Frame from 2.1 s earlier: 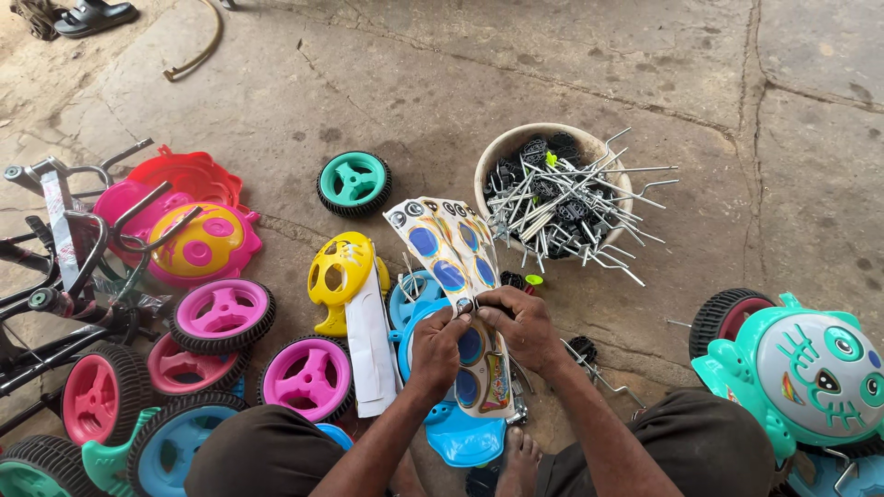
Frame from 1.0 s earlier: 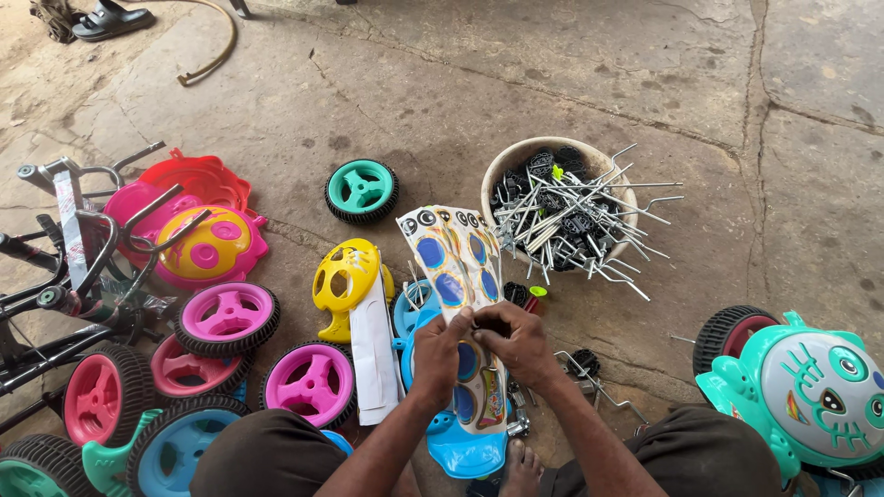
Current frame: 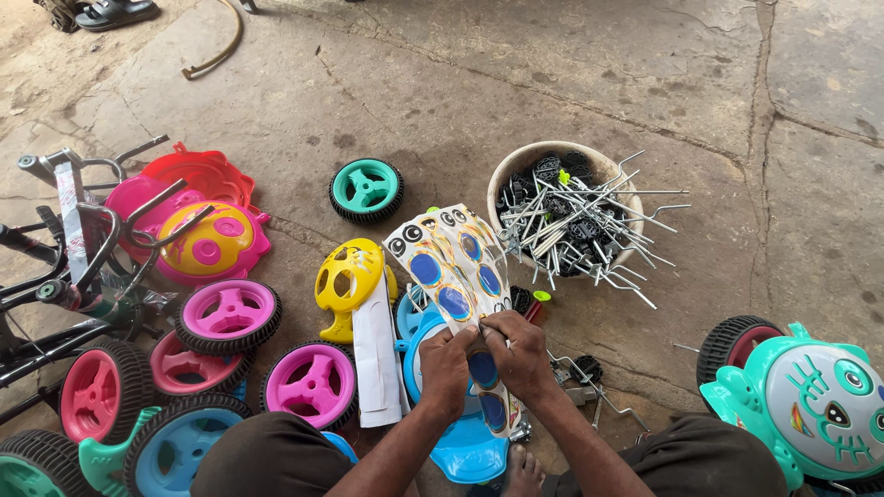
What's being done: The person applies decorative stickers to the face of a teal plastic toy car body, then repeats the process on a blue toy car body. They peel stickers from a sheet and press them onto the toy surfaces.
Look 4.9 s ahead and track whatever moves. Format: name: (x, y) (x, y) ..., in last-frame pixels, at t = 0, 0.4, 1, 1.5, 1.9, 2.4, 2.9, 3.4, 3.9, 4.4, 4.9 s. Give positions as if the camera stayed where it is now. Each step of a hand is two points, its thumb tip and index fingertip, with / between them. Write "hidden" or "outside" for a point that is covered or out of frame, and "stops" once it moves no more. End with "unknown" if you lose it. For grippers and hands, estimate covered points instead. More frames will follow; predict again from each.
printed sticker sheet: (466, 301) (460, 309) (378, 325) (368, 329) stops
blue cat-face toy body: (456, 400) (456, 400) (456, 400) (456, 400) (456, 400) (456, 400) (442, 380) stops
round eye sticker: (482, 326) (498, 306) (480, 331) (463, 330) (450, 338) (447, 346) stops
left hand: (471, 327)/(483, 331) (445, 310)/(451, 315) (330, 312)/(292, 292) (461, 330)/(452, 303) (449, 335)/(439, 304) (443, 345)/(435, 311) (419, 348)/(412, 325) (421, 351)/(410, 329) (420, 352)/(409, 329) (421, 350)/(414, 327) (428, 354)/(419, 330)
right hand: (490, 329)/(484, 321) (508, 308)/(499, 302) (482, 327)/(473, 318) (474, 332)/(478, 309) (465, 334)/(469, 315) (454, 339)/(453, 317) (444, 341)/(448, 311) (449, 341)/(452, 314) (449, 340)/(449, 314) (440, 349)/(459, 316) (439, 345)/(456, 313)

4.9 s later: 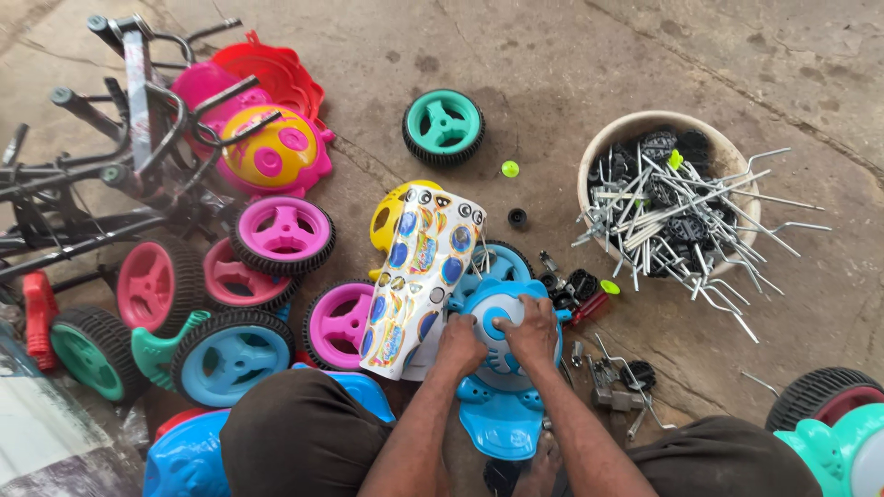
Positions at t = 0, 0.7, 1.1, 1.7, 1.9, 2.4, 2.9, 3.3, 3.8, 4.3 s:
printed sticker sheet: (420, 283) (429, 282) (434, 285) (502, 254) (510, 262) (484, 269) (465, 286) (468, 280) (471, 279) (464, 283)
blue cat-face toy body: (503, 362) (503, 366) (510, 367) (516, 383) stops
black triangular nose sticker: (416, 287) (416, 287) (416, 287) (416, 287) (416, 287) (416, 287) (476, 290) (481, 290) stops
left hand: (487, 335)/(480, 304) (404, 299)/(348, 302) (449, 293)/(455, 267) (466, 321)/(466, 287) (479, 331)/(482, 300) (473, 303)/(475, 293) (484, 303)/(483, 298) (483, 303)/(492, 304) (492, 309)/(498, 312) (483, 306)/(488, 299)
right hand: (493, 321)/(518, 292) (511, 301)/(518, 288) (485, 315)/(478, 314) (614, 284)/(580, 258) (590, 282)/(590, 255) (571, 284)/(594, 263) (493, 317)/(493, 303) (497, 313)/(496, 302) (512, 301)/(503, 296) (496, 316)/(492, 297)

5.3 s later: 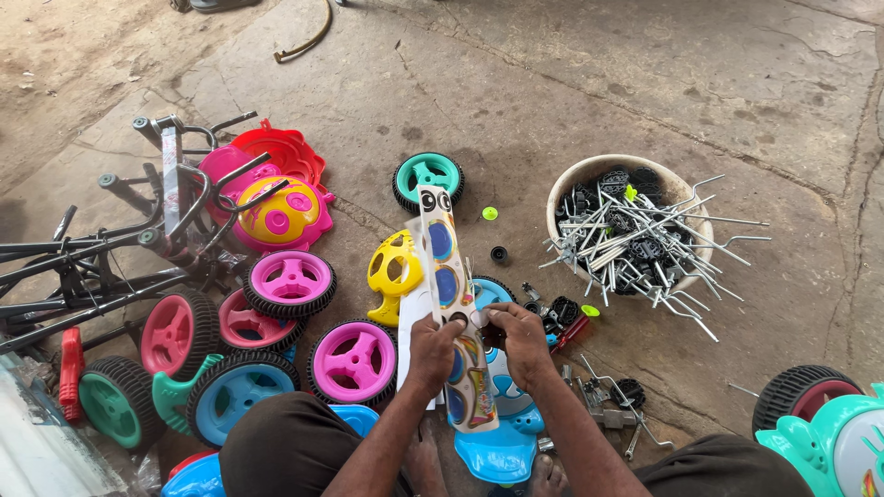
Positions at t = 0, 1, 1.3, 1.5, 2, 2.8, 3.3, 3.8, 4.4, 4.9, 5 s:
printed sticker sheet: (452, 304) (450, 366) (450, 366) (450, 366) (461, 361) (461, 338) (390, 343) stops
blue cat-face toy body: (506, 395) (506, 395) (506, 395) (506, 395) (506, 395) (506, 395) (506, 395) (494, 374) stops
black triangular nose sticker: (481, 318) (511, 347) (536, 355) (540, 364) (552, 365) (526, 337) (499, 386) (498, 376) stops
left hand: (463, 320)/(472, 316) (504, 325)/(497, 304) (516, 341)/(523, 316) (523, 349)/(534, 324) (501, 345)/(499, 325) (445, 309)/(416, 306) (450, 326)/(437, 313) (485, 353)/(461, 337) (506, 367)/(462, 336) (506, 364)/(459, 324) (505, 364)/(459, 326)
right hand: (493, 310)/(482, 309) (509, 343)/(509, 325) (530, 333)/(518, 324) (529, 345)/(522, 340) (543, 343)/(540, 345) (524, 330)/(523, 330) (500, 373)/(497, 373) (502, 368)/(500, 367) (504, 370)/(504, 370) (506, 371)/(507, 372) (506, 372)/(510, 374)

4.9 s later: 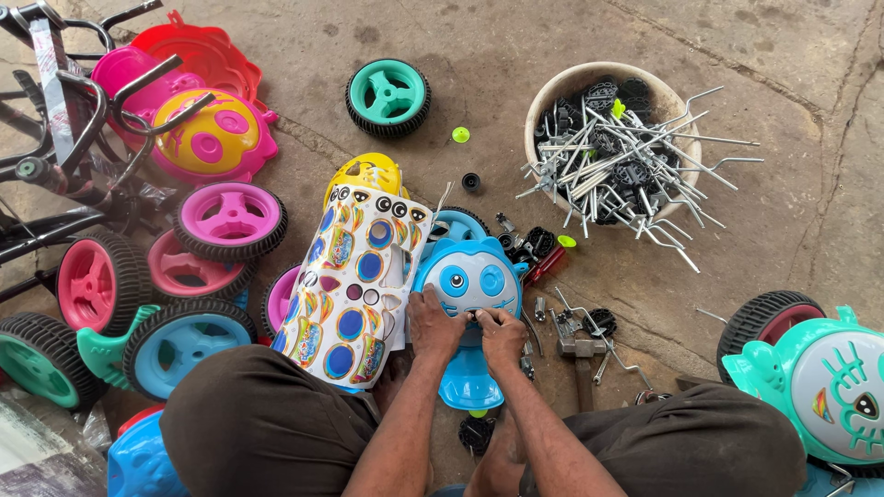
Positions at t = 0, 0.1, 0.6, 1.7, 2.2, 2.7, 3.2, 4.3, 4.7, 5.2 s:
printed sticker sheet: (354, 286) (354, 286) (354, 286) (354, 286) (354, 286) (371, 275) (461, 237) (543, 247) (416, 261) (398, 264)
blue cat-face toy body: (467, 312) (467, 312) (471, 310) (470, 308) (466, 317) (458, 321) (479, 330) stops
round eye sticker: hidden hidden hidden hidden hidden hidden hidden (552, 231) (552, 231) (501, 251)
left hand: (478, 306)/(427, 265) (478, 306)/(426, 267) (491, 312)/(441, 256) (475, 300)/(446, 251) (368, 254)/(322, 246) (365, 277)/(334, 252) (401, 278)/(408, 238) (507, 267)/(512, 254) (482, 250)/(481, 238) (485, 260)/(488, 247)
right hand: (478, 310)/(479, 310) (478, 311)/(483, 312) (488, 304)/(500, 307) (469, 308)/(506, 308) (506, 288)/(510, 288) (459, 276)/(460, 273) (537, 242)/(516, 201) (537, 257)/(539, 229) (527, 252)/(535, 240) (497, 266)/(505, 245)

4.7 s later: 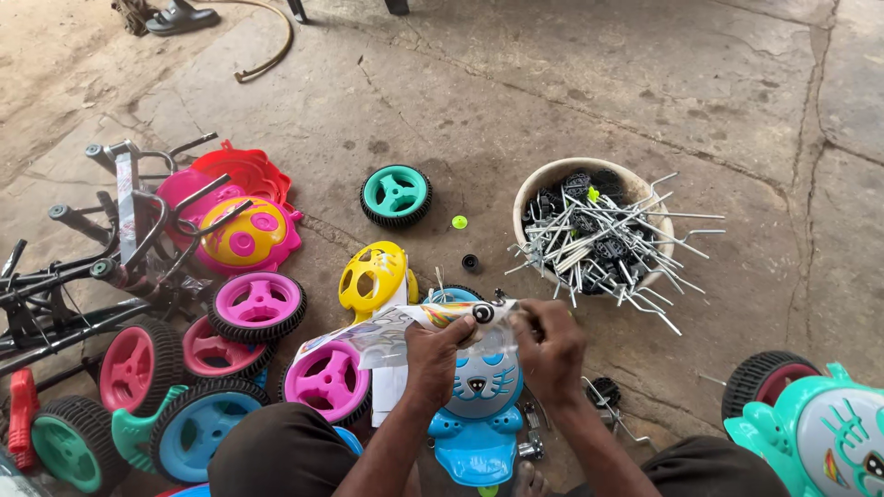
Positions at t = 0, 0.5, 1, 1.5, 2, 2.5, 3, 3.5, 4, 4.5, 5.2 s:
printed sticker sheet: (412, 327) (396, 331) (393, 339) (375, 299) (332, 268) stops
round eye sticker: (483, 313) (489, 319) (495, 325) (515, 313) (501, 332) (511, 311) (499, 325) (482, 311) (489, 311) (494, 345) (490, 344)
left hand: (473, 318)/(473, 309) (476, 327)/(479, 316) (483, 331)/(487, 327) (393, 304)/(396, 292) (495, 346)/(493, 335) (486, 334)/(478, 319) (489, 339)/(496, 322) (475, 316)/(477, 310) (485, 315)/(487, 308) (469, 325)/(456, 312) (451, 324)/(447, 304)
right hand: (513, 319)/(519, 308) (487, 332)/(493, 313) (505, 319)/(503, 320) (523, 311)/(514, 316) (508, 326)/(502, 334) (522, 311)/(508, 323) (511, 320)/(502, 331) (508, 322)/(498, 320) (500, 319)/(494, 318) (493, 341)/(495, 341) (490, 344)/(497, 349)

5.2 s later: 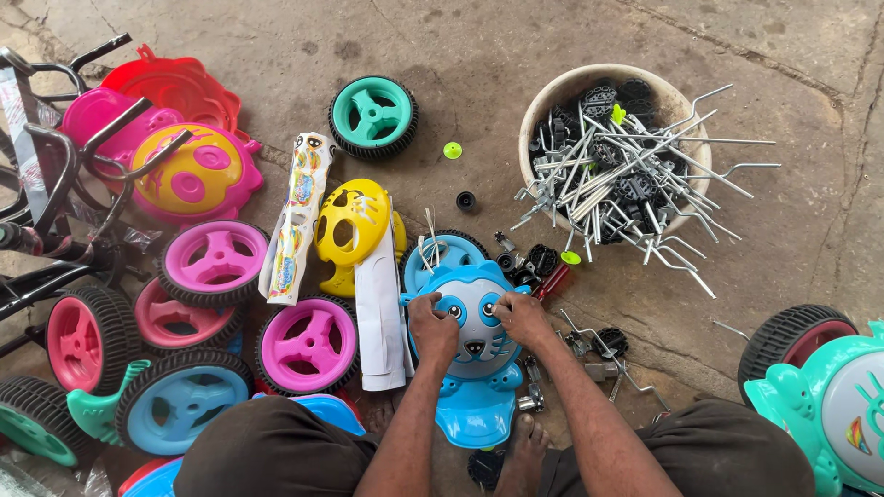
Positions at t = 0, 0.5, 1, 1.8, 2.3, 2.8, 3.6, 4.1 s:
printed sticker sheet: (297, 221) (297, 221) (297, 221) (297, 221) (292, 224) (291, 199) (507, 279) (427, 228)
blue cat-face toy body: (475, 351) (475, 352) (476, 353) (477, 352) (461, 363) stops
left hand: (445, 297)/(440, 272) (466, 306)/(441, 278) (478, 311)/(445, 282) (484, 314)/(452, 278) (290, 273)/(250, 295) (287, 242)/(269, 238) (440, 316)/(458, 272) (390, 254)/(391, 246)
right hand: (489, 305)/(497, 309) (491, 306)/(499, 311) (486, 310)/(507, 296) (479, 309)/(506, 276) (530, 267)/(540, 262) (507, 272)/(505, 264) (554, 306)/(544, 297) (611, 251)/(561, 240)

